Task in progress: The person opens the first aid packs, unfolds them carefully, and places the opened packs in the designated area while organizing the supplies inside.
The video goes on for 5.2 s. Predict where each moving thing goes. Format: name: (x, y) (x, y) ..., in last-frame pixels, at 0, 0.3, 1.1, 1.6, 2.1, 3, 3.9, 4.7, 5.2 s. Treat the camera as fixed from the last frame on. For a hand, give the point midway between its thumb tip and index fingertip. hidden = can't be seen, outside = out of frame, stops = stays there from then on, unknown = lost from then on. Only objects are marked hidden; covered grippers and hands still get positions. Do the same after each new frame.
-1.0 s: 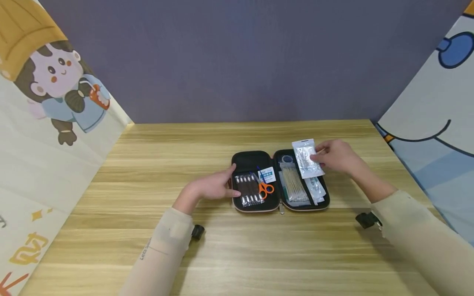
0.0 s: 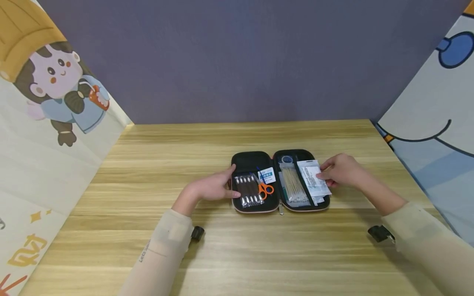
silver-white foil packet: (314, 178) (316, 177) (324, 178) (323, 179) (309, 177) (294, 175) (287, 169) stops
orange-handled scissors: (264, 188) (264, 188) (264, 188) (264, 188) (264, 188) (264, 188) (264, 185) (262, 171) (259, 154)
blue plastic tweezers: (260, 173) (260, 173) (260, 173) (260, 173) (260, 173) (260, 173) (262, 175) (257, 166) (250, 156)
right hand: (322, 175) (322, 172) (325, 168) (321, 169) (310, 170) (304, 169) (268, 188) (270, 174) (265, 161)

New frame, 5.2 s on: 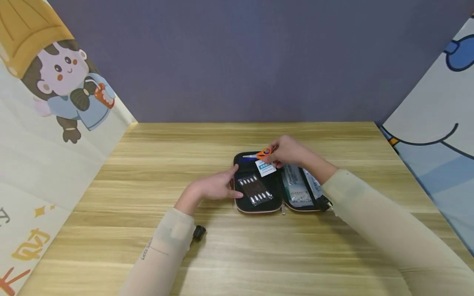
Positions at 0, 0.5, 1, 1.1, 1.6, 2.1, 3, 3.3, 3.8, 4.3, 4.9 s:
small white and blue wipe sachet: (266, 168) (262, 165) (260, 165) (260, 165) (260, 165) (260, 165) (260, 165) (260, 165) (260, 165) (259, 168) (256, 167)
clear pack of dark cotton swabs: (255, 190) (255, 190) (254, 189) (253, 189) (250, 173) (252, 182) (257, 196) (257, 200) stops
right hand: (268, 161) (266, 152) (256, 184) (253, 187) (254, 181) (255, 183) (255, 194) (256, 198) (254, 200) (258, 175) (261, 172)

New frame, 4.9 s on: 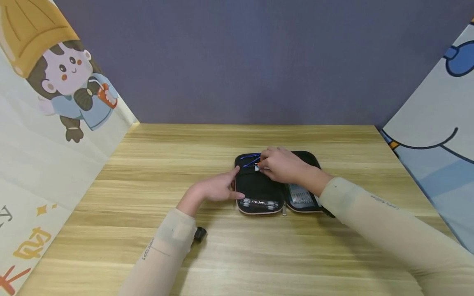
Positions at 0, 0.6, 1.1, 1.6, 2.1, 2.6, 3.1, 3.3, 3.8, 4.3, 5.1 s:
small white and blue wipe sachet: (258, 168) (255, 180) (254, 191) stops
blue plastic tweezers: (253, 156) (253, 156) (253, 156) (253, 156) (253, 156) (253, 156) (252, 159) (254, 159) (255, 159) (257, 180) (256, 174)
right hand: (262, 173) (255, 175) (256, 189) (253, 192) (255, 188) (256, 192) (258, 160) (262, 156) (267, 164) (267, 185) (268, 181)

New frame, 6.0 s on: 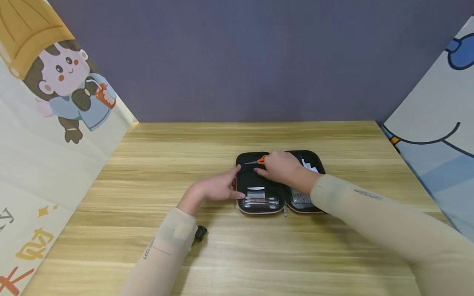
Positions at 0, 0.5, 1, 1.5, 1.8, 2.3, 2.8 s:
black zippered first aid case: (283, 182) (283, 182) (283, 182) (283, 182) (283, 182) (283, 181) (268, 181)
orange-handled scissors: (261, 161) (261, 161) (261, 179) (262, 171) (262, 166) (264, 166) (250, 166)
right hand: (266, 173) (265, 167) (268, 184) (266, 176) (268, 168) (271, 164) (298, 165)

